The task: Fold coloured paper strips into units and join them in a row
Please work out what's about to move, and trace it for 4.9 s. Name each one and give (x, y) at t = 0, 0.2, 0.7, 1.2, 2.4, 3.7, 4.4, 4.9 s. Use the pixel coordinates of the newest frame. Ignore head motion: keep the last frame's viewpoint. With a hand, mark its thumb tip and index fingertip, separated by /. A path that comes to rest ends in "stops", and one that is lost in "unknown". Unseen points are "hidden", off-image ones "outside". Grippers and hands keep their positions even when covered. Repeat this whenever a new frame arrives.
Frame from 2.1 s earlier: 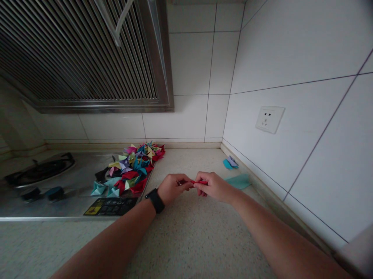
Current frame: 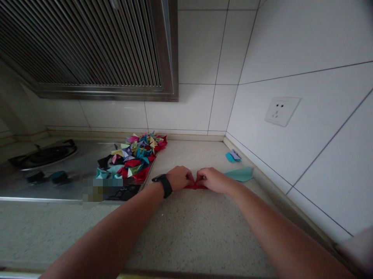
red folded paper unit: (195, 186) (196, 185) (195, 185) (196, 184) (197, 187) (197, 179) (196, 171) (196, 174)
left hand: (193, 183)/(194, 184) (192, 182)/(193, 183) (193, 183)/(194, 183) (194, 188)/(193, 187) (196, 185)/(195, 185) (191, 175)/(190, 174) (196, 172)/(195, 174) (196, 174)/(194, 177)
right hand: (199, 184)/(198, 185) (199, 183)/(198, 185) (199, 183)/(198, 183) (200, 186)/(198, 186) (200, 185)/(199, 186) (206, 179)/(202, 179) (197, 171)/(196, 173) (196, 173)/(198, 176)

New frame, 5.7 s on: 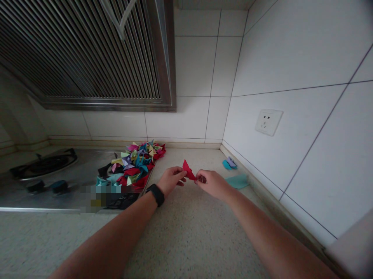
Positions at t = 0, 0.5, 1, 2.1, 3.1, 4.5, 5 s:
red folded paper unit: (189, 171) (199, 164) (224, 157) (222, 162) (224, 164) (221, 166) (219, 166)
stack of purple and blue folded paper units: (231, 163) (231, 163) hidden hidden (229, 162) (221, 166) (220, 166)
left hand: (188, 172)/(188, 174) (193, 180)/(193, 182) (193, 184)/(193, 187) stops
right hand: (196, 181)/(197, 182) (207, 171)/(208, 172) (228, 161)/(232, 162) (226, 164)/(226, 162) (230, 158)/(235, 158) (218, 164)/(221, 162) (215, 164)/(218, 163)

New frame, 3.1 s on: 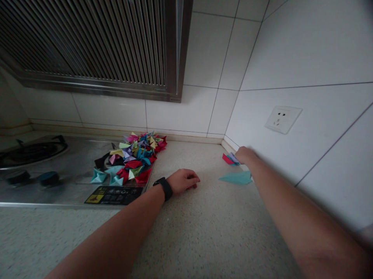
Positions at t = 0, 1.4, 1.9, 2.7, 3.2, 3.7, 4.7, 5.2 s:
red folded paper unit: (227, 160) (223, 161) (222, 161) (215, 157) (204, 186) (206, 187) (201, 185) (204, 184)
stack of purple and blue folded paper units: (233, 158) (225, 161) (224, 162) (221, 156) (209, 178) (208, 181) (205, 180) (208, 179)
left hand: (200, 181)/(199, 184) (200, 180)/(199, 184) (200, 181)/(199, 184) (199, 172)/(200, 170) (202, 175)/(205, 174) (203, 192)/(205, 185) (201, 185)/(203, 186) (202, 181)/(202, 181)
right hand: (233, 154)/(238, 154) (220, 160)/(223, 158) (219, 159)/(221, 158) (215, 160)/(213, 157) (205, 191)/(201, 175) (209, 192)/(206, 181) (205, 187)/(204, 185) (209, 184)/(209, 185)

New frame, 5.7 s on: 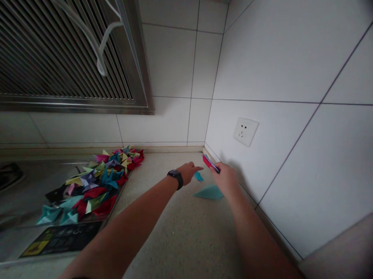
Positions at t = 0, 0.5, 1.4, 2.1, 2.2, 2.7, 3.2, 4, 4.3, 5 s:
stack of purple and blue folded paper units: (211, 164) (207, 168) (203, 173) (202, 172) (203, 171) stops
bright blue folded paper unit: (199, 177) (199, 180) hidden hidden hidden hidden hidden (203, 169) (204, 170) (198, 167)
left hand: (192, 175)/(201, 171) (197, 178)/(199, 179) (201, 175)/(201, 173) (200, 176)/(204, 170) (200, 176)/(205, 167) (200, 174)/(205, 170) (199, 171)/(205, 168) (197, 169)/(200, 168) (199, 171)/(202, 171) (202, 170)/(201, 171)
right hand: (212, 168)/(212, 168) (209, 172)/(210, 173) (203, 174)/(202, 176) (206, 174)/(201, 171) (207, 174)/(202, 168) (208, 168)/(205, 171) (207, 170)/(205, 168) (208, 170)/(206, 167) (206, 172)/(205, 169) (203, 172)/(203, 172)

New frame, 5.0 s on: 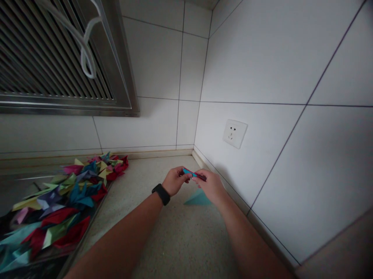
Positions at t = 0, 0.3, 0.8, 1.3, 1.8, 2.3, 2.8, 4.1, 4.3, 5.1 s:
stack of purple and blue folded paper units: (194, 174) (194, 175) (196, 176) (198, 170) (203, 174) (203, 175) (204, 177) (201, 177) stops
left hand: (192, 176)/(191, 177) (193, 175)/(191, 177) (197, 172)/(198, 176) (200, 165)/(199, 169) (207, 171)/(203, 170) (207, 168)/(203, 170) (207, 172)/(204, 172) (203, 172)/(198, 175) stops
right hand: (194, 179)/(193, 178) (194, 179)/(194, 180) (198, 178)/(197, 179) (207, 169)/(213, 161) (219, 164)/(224, 161) (221, 164)/(226, 161) (220, 164)/(224, 162) (216, 167)/(216, 166) (212, 174)/(210, 174) (203, 178)/(205, 184)

